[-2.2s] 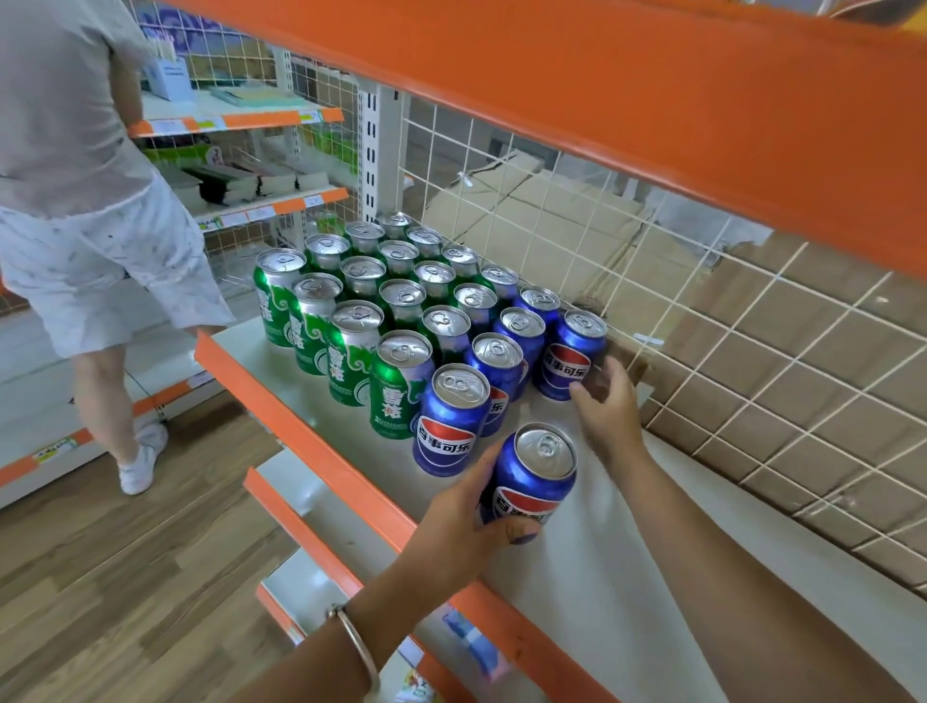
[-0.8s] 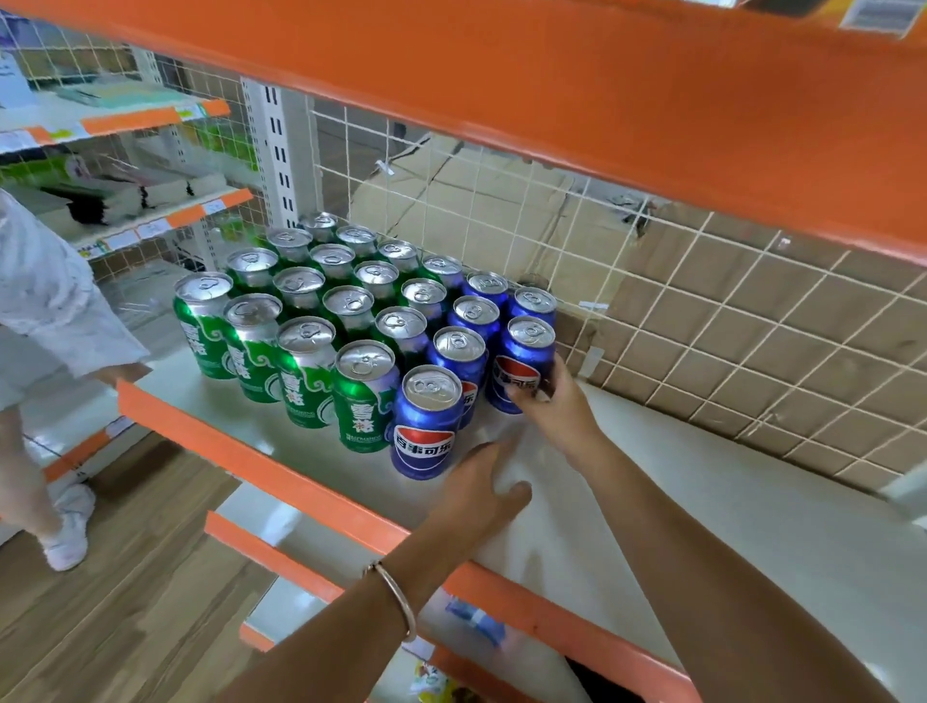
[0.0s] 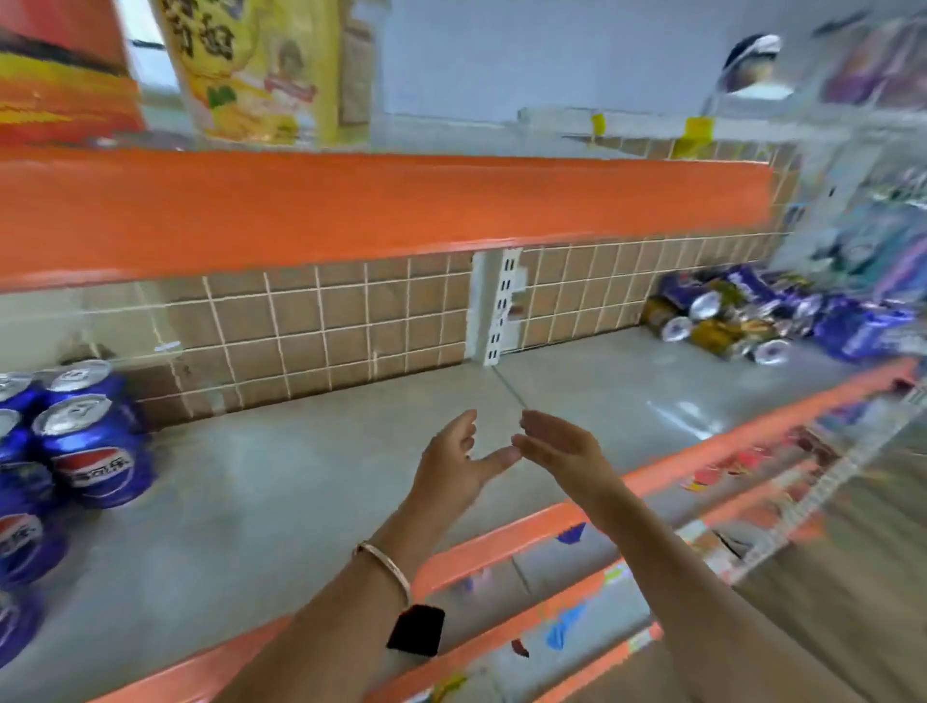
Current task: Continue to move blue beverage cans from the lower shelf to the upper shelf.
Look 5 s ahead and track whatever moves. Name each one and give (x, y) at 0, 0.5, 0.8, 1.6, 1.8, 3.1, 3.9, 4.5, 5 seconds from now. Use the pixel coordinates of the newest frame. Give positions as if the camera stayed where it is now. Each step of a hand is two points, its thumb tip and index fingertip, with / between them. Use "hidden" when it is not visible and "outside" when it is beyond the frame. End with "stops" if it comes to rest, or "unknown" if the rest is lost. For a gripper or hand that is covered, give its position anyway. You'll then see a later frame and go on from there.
blue Pepsi can: (690, 297) (690, 297) (690, 297) (690, 297) (690, 297) (707, 289) (668, 319) (551, 480) (349, 565)
blue Pepsi can: (750, 286) (750, 286) (750, 286) (750, 286) (750, 286) (754, 284) (707, 296) (597, 432) (410, 488)
left hand: (521, 452)/(476, 409) (801, 471)/(709, 416) (828, 445)/(757, 401) (712, 292)/(699, 310) (706, 276)/(670, 293) (727, 281)/(696, 294) (687, 324)/(671, 320) (582, 477)/(547, 472) (391, 557)/(341, 561)
right hand: (510, 444)/(515, 418) (795, 458)/(793, 430) (823, 437)/(816, 426) (785, 315)/(778, 314) (780, 291)/(775, 286) (751, 286)/(752, 275) (721, 308)/(681, 303) (612, 463)/(561, 439) (413, 523)/(380, 480)

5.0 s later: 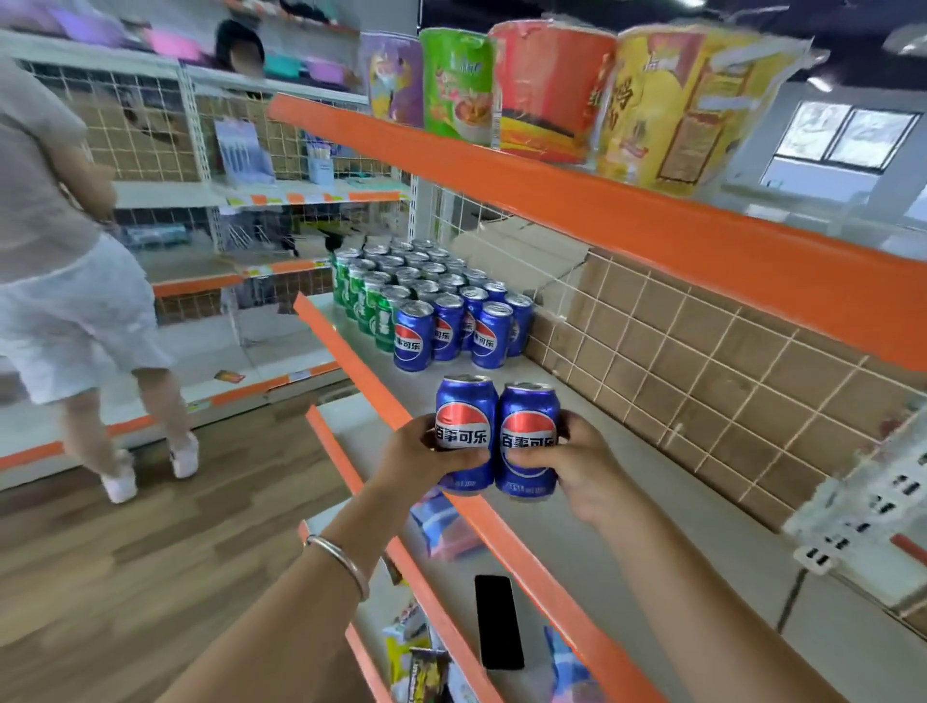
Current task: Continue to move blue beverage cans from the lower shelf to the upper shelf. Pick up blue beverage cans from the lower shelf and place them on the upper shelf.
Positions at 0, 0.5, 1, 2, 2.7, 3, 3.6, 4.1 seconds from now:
blue Pepsi can: (465, 432) (428, 375) (422, 362) (432, 344) (429, 347) (429, 347) hidden hidden
blue Pepsi can: (527, 441) (479, 370) (465, 343) stops
left hand: (481, 457)/(467, 430) (442, 408)/(420, 370) (433, 400)/(420, 349) (431, 377)/(415, 352) (464, 405)/(466, 378) (530, 439)/(531, 373) outside unknown
right hand: (509, 462)/(522, 421) (455, 384)/(486, 355) (440, 346)/(476, 321) (415, 359)/(452, 336) (458, 379)/(508, 369) (523, 414)/(604, 405) outside unknown

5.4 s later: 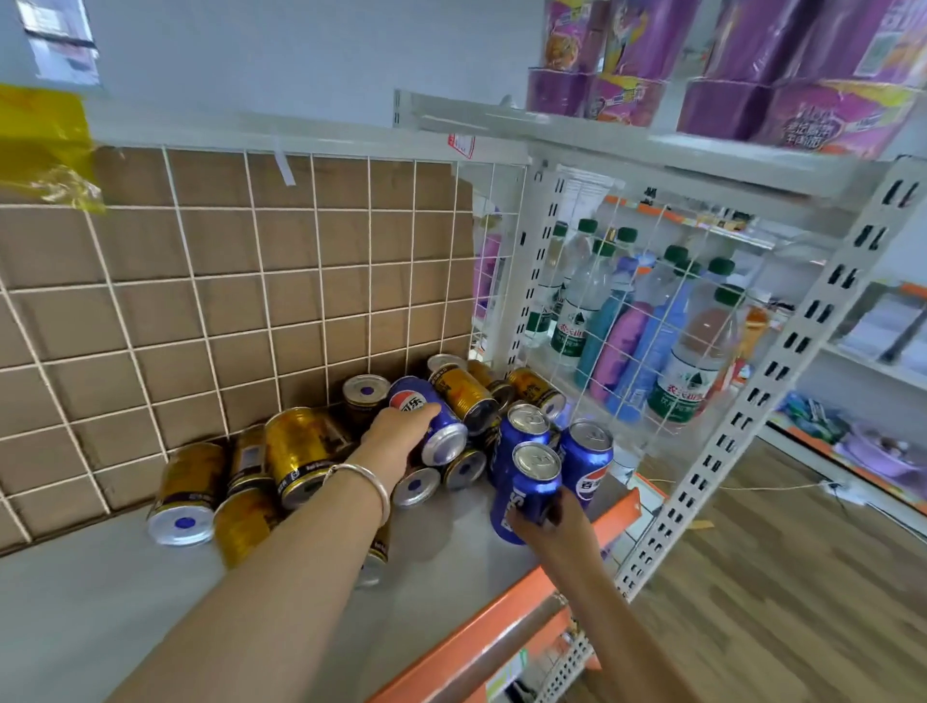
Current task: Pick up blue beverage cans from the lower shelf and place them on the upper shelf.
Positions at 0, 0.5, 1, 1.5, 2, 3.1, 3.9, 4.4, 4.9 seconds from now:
blue Pepsi can: (427, 419) (448, 444) (467, 495) (415, 533) outside hidden hidden hidden hidden
blue Pepsi can: (524, 491) (528, 491) (528, 492) (488, 519) outside hidden hidden hidden hidden
left hand: (446, 398)/(410, 421) (481, 437)/(420, 435) (510, 509)/(445, 477) (446, 544)/(380, 497) outside unknown
right hand: (506, 516)/(527, 492) (507, 518)/(533, 491) (501, 521)/(524, 479) (478, 552)/(471, 490) outside unknown

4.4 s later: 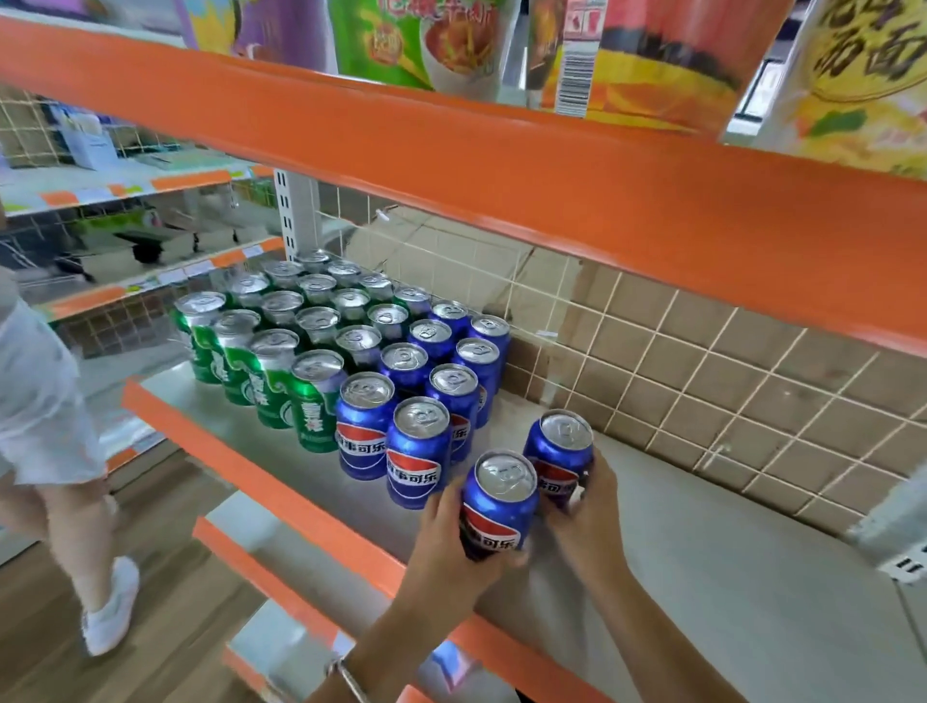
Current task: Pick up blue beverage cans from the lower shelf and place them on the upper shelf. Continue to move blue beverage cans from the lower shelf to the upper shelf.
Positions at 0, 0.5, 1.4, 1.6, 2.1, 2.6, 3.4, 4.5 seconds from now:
blue Pepsi can: (497, 507) (500, 508) (504, 508) (511, 495) (530, 439) (517, 405) stops
blue Pepsi can: (555, 461) (532, 403) (529, 373) stops
left hand: (535, 558)/(485, 469) (518, 560)/(488, 485) (521, 566)/(493, 475) (529, 554)/(502, 468) (546, 486)/(504, 421) (501, 497)/(478, 452) (661, 522)/(601, 444) unknown
right hand: (518, 489)/(559, 437) (498, 431)/(535, 396) (503, 403)/(559, 364) (538, 459)/(538, 426) (520, 474)/(534, 425) (510, 436)/(522, 391) (649, 500)/(689, 460) unknown

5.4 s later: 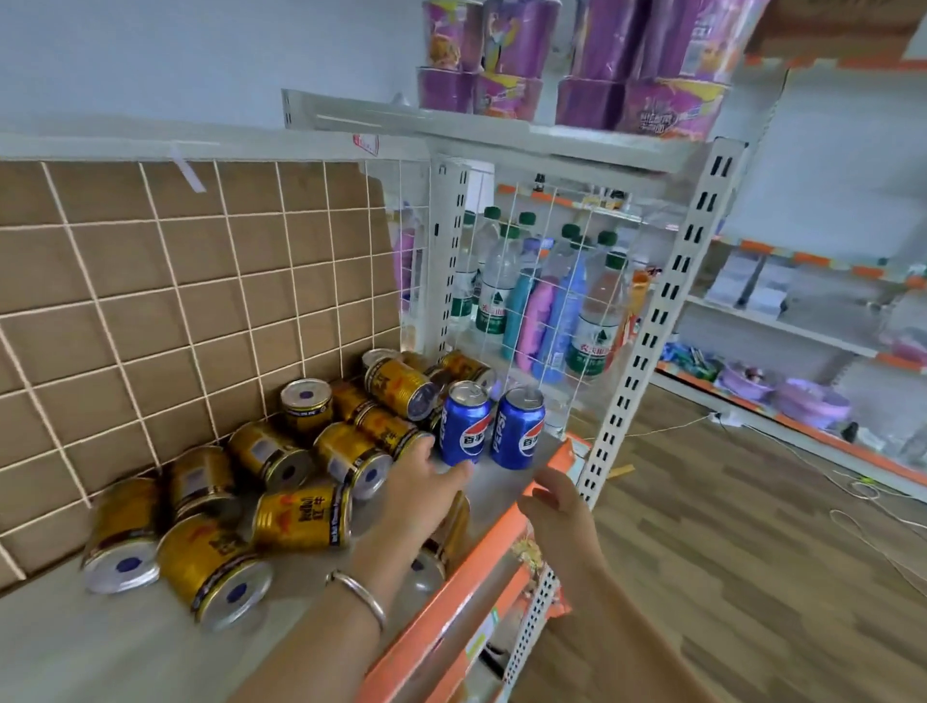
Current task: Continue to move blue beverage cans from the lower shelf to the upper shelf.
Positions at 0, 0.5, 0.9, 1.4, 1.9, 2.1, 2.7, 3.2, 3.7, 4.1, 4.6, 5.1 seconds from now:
blue Pepsi can: (463, 423) (464, 417) (467, 417) (451, 401) (192, 549) outside hidden hidden hidden hidden hidden hidden
blue Pepsi can: (517, 426) (519, 426) (524, 420) (514, 386) (289, 485) outside hidden hidden hidden hidden hidden hidden
left hand: (470, 460)/(449, 442) (508, 443)/(456, 429) (502, 431)/(458, 415) (472, 412)/(437, 397) (227, 551)/(201, 546) outside unknown
right hand: (519, 501)/(522, 472) (508, 462)/(513, 414) (507, 459)/(517, 411) (500, 408)/(498, 378) (293, 512)/(253, 474) outside unknown

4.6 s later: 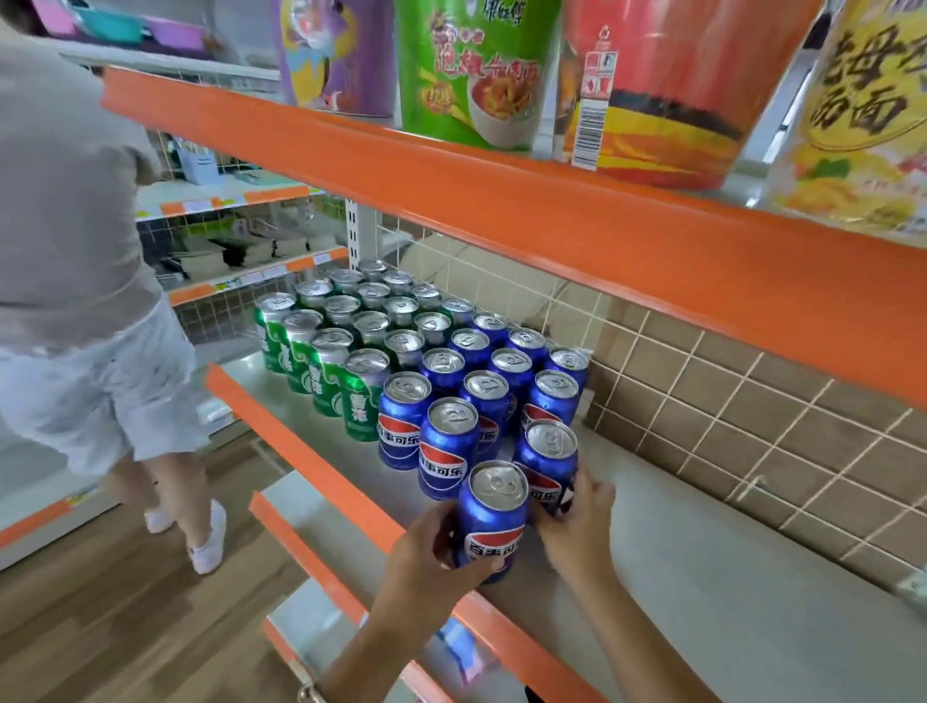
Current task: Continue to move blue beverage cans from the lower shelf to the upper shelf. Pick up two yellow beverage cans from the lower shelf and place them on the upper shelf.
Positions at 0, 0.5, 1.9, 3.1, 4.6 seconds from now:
blue Pepsi can: (491, 520) (492, 514) (493, 480) hidden hidden
blue Pepsi can: (545, 467) (529, 438) (530, 431) hidden hidden
left hand: (499, 569)/(484, 515) (502, 561)/(487, 490) (534, 580)/(540, 545) unknown
right hand: (515, 498)/(558, 447) (501, 460)/(535, 435) (528, 524)/(567, 478) unknown

